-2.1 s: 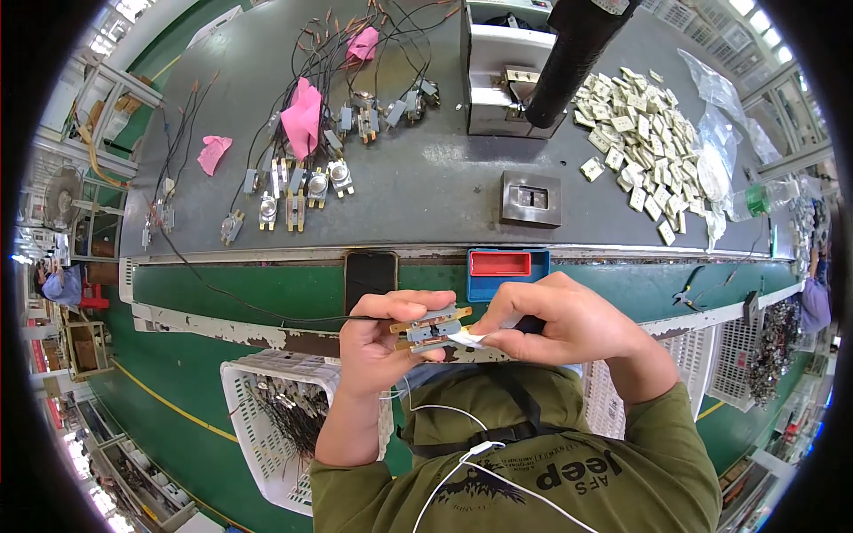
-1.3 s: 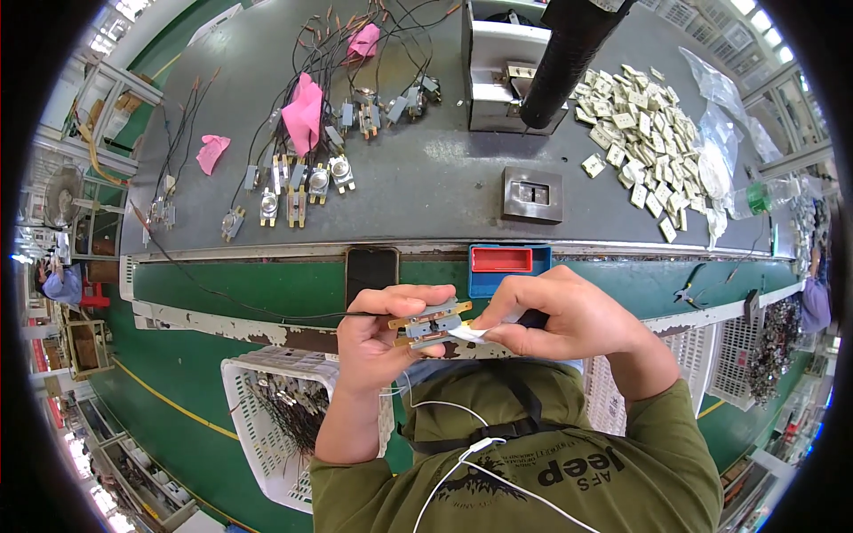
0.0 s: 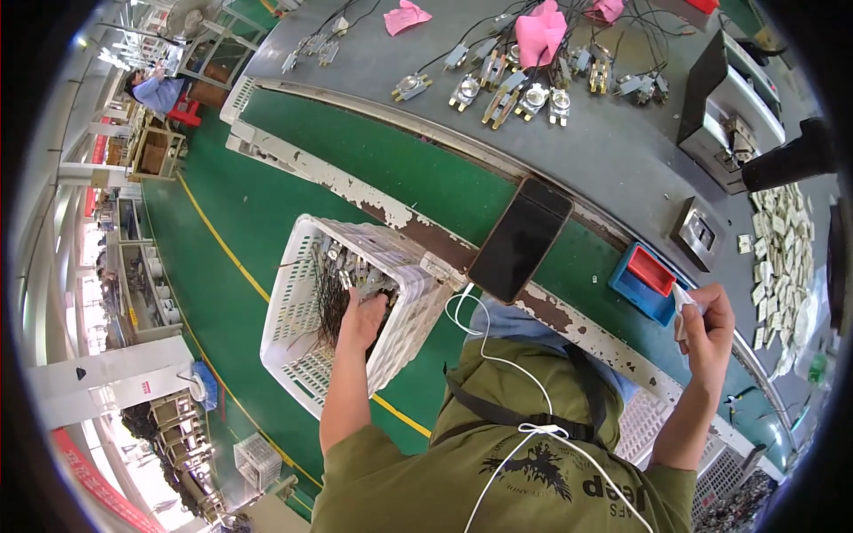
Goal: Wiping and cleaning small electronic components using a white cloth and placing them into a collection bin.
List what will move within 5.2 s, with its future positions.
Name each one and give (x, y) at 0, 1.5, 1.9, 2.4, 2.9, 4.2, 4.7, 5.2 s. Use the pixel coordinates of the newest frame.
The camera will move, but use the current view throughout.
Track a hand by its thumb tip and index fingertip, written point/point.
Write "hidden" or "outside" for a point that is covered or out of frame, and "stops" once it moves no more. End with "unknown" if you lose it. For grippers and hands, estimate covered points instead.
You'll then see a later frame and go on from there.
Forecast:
white cloth: (682, 309) (655, 276) (668, 286) (683, 305) (690, 274) (699, 239) (708, 244) (646, 214)
small blue-handled screwdriver: hidden (690, 289) (714, 287) (726, 293) (739, 298) (758, 289) (767, 294) (712, 261)
left hand: (353, 291)/(369, 295) (656, 259)/(657, 241) (641, 263)/(659, 246) (688, 286)/(685, 255) (683, 237)/(670, 223) (673, 207)/(656, 192) (690, 176)/(670, 155) (661, 181)/(654, 163)
right hand: (689, 305)/(690, 305) (666, 288)/(676, 263) (693, 278)/(687, 282) (697, 300)/(697, 286) (712, 299)/(706, 287) (745, 267)/(729, 263) (760, 263)/(742, 269) (702, 255)/(694, 217)

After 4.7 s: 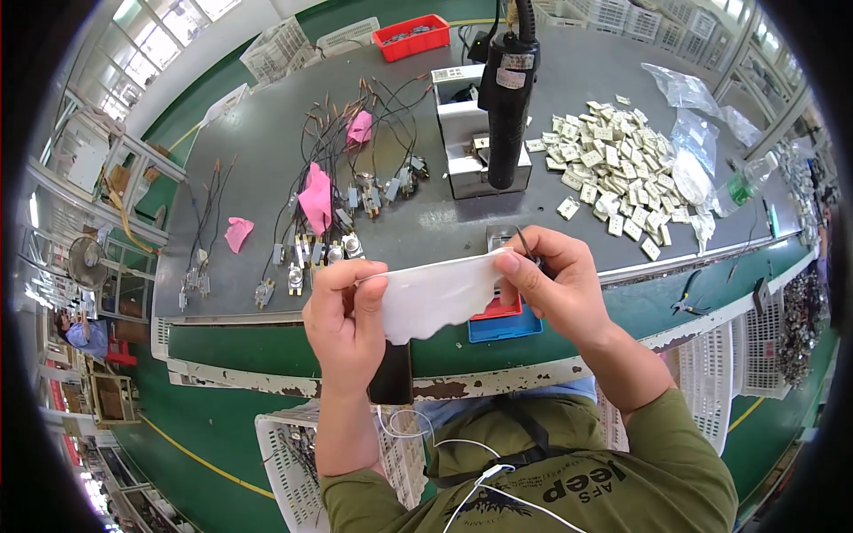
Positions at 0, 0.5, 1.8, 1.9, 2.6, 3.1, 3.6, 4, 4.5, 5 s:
white cloth: (435, 296) (393, 308) (415, 293) (424, 284) (427, 299) (444, 306) (464, 276) (458, 311) (473, 305) (469, 306)
small blue-handled screwdriver: (540, 264) (496, 277) (430, 331) (431, 324) (450, 324) (454, 313) (477, 312) (492, 311) (508, 310) (504, 308)
left hand: (381, 275)/(368, 270) (389, 280)/(378, 273) (403, 298)/(391, 289) (411, 309)/(406, 293) (417, 295)/(409, 287) (420, 293)/(415, 283) (468, 335)/(469, 304) (436, 315)/(429, 303) (342, 267)/(321, 250) (325, 273)/(312, 255)
right hand: (501, 258)/(502, 271) (476, 285)/(458, 262) (419, 342)/(400, 317) (421, 334)/(409, 309) (435, 339)/(438, 302) (456, 319)/(428, 280) (463, 277)/(452, 265) (453, 311)/(444, 307) (487, 310)/(476, 301) (484, 314)/(473, 303)

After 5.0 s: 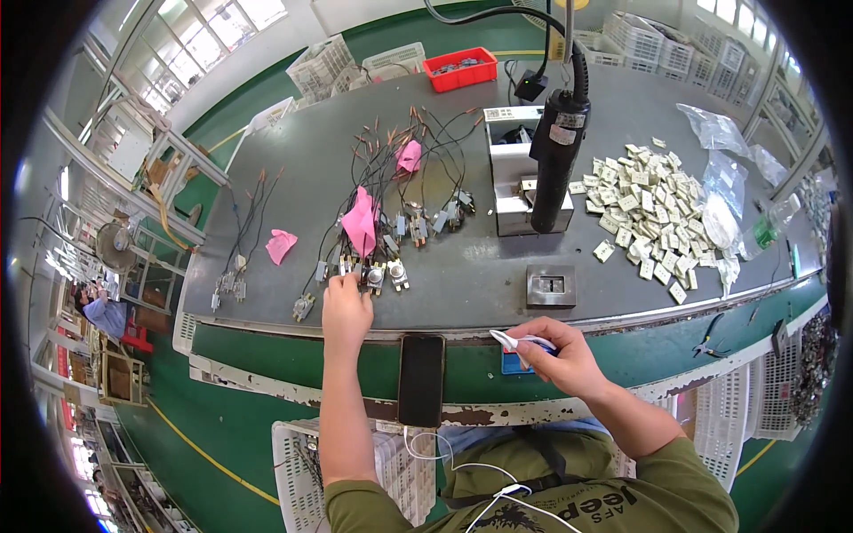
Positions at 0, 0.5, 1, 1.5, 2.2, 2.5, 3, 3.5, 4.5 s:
grey and brass component with wire and pink tag: hidden hidden (274, 418) (353, 377) (429, 376) (438, 377) (473, 384) (475, 393) hidden
white cloth: (507, 340) (513, 340) (520, 335) (551, 342) (542, 339) (537, 340) (498, 383) (499, 393) (499, 390)
small blue-handled screwdriver: (538, 344) (544, 346) (550, 340) (583, 340) (576, 333) (573, 329) (541, 373) stops
left hand: (367, 294)/(355, 276) (359, 325)/(355, 311) (282, 406)/(269, 396) (324, 389)/(322, 347) (442, 407)/(390, 359) (449, 406)/(406, 362) (473, 417)/(434, 372) (476, 424)/(452, 387) unknown
right hand: (520, 348)/(510, 337) (525, 346)/(514, 337) (532, 342)/(522, 334) (565, 343)/(561, 334) (550, 335)/(550, 333) (553, 343)/(547, 336) (520, 384)/(509, 377) (517, 394)/(506, 387) (520, 392)/(508, 386)

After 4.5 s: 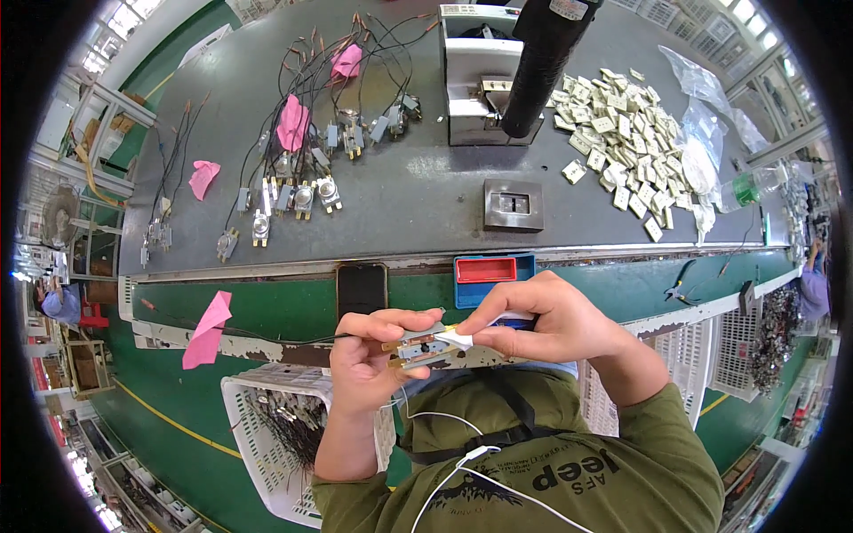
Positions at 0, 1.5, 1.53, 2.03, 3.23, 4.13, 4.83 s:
grey and brass component with wire and pink tag: hidden (425, 347) (425, 348) (422, 339) (418, 338) (422, 338) (209, 345)
white cloth: (457, 338) (459, 338) (458, 339) (463, 343) (457, 347) (457, 346) (549, 285)
right hand: (485, 341)/(469, 332) (487, 339)/(472, 331) (488, 339)/(473, 332) (488, 343)/(476, 337) (480, 347)/(467, 342) (483, 348)/(468, 341) (560, 278)/(551, 276)

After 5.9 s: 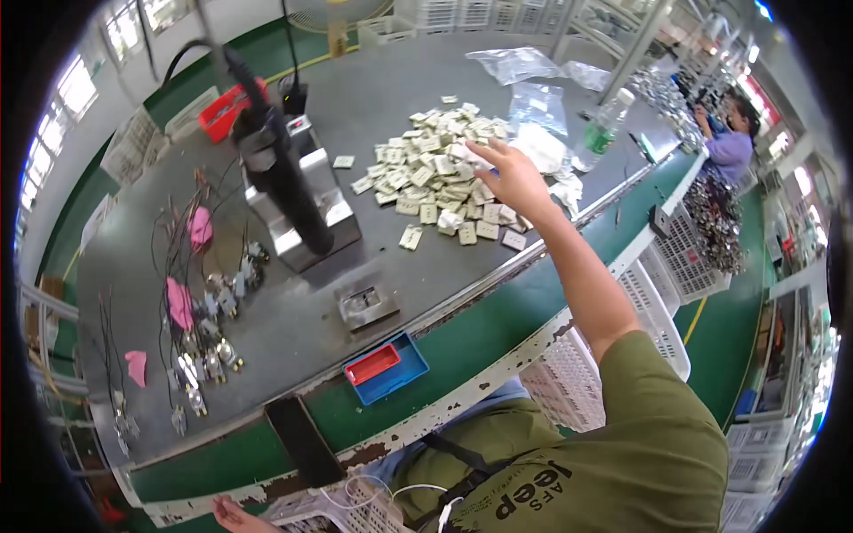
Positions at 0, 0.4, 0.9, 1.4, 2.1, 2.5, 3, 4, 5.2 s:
clear plastic bottle with green label: (601, 132) (601, 132) (626, 104) (418, 424) (396, 445) (408, 471) (407, 430) (447, 326) (440, 329)
white bottle cap: (625, 97) (625, 97) (710, 71) (355, 441) (304, 492) (324, 513) (300, 502) (430, 420) (422, 414)
left hand: (221, 502)/(211, 498) (220, 504)/(212, 504) (209, 519)/(197, 514) (379, 509)/(364, 402) (352, 496)/(349, 490) outside/(375, 497) outside/(329, 471) (450, 415)/(439, 377) (445, 406)/(414, 358)
right hand: (480, 169)/(472, 144) (596, 119)/(639, 125) (610, 91)/(651, 81) (440, 467)/(368, 423) (418, 474)/(369, 440) (426, 479)/(364, 448) (425, 462)/(359, 413) (472, 349)/(426, 302) (469, 346)/(419, 305)

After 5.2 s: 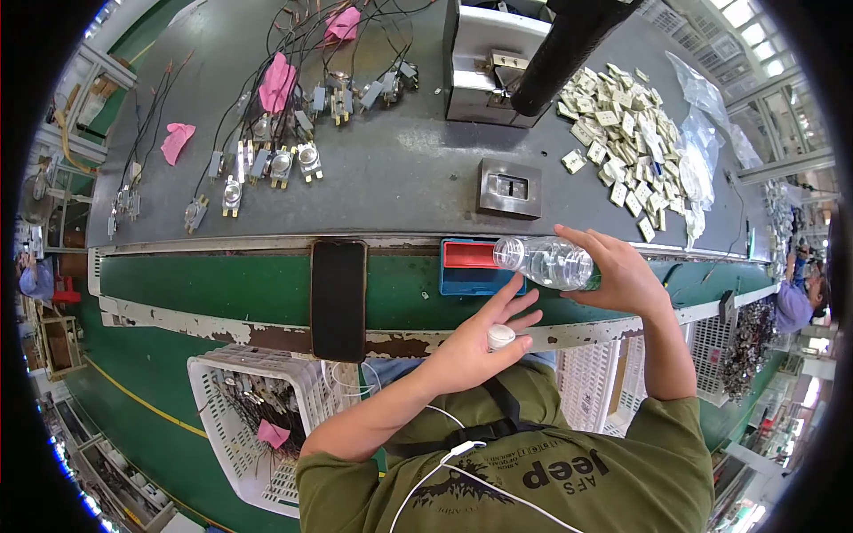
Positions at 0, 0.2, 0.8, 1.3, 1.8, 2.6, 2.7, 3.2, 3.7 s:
clear plastic bottle with green label: (552, 263) (551, 262) (556, 261) (556, 261) (560, 262) (513, 301) (496, 309) (481, 336) (475, 339)
white bottle cap: (501, 337) (503, 336) (508, 332) (509, 334) (511, 335) (418, 312) (442, 313) (437, 327) (424, 305)
right hand: (574, 296)/(562, 228) (575, 294)/(561, 228) (582, 293)/(566, 228) (583, 293)/(567, 227) (586, 294)/(570, 227) (521, 347)/(518, 254) (510, 353)/(501, 260) (500, 388)/(465, 295) (492, 401)/(448, 310)

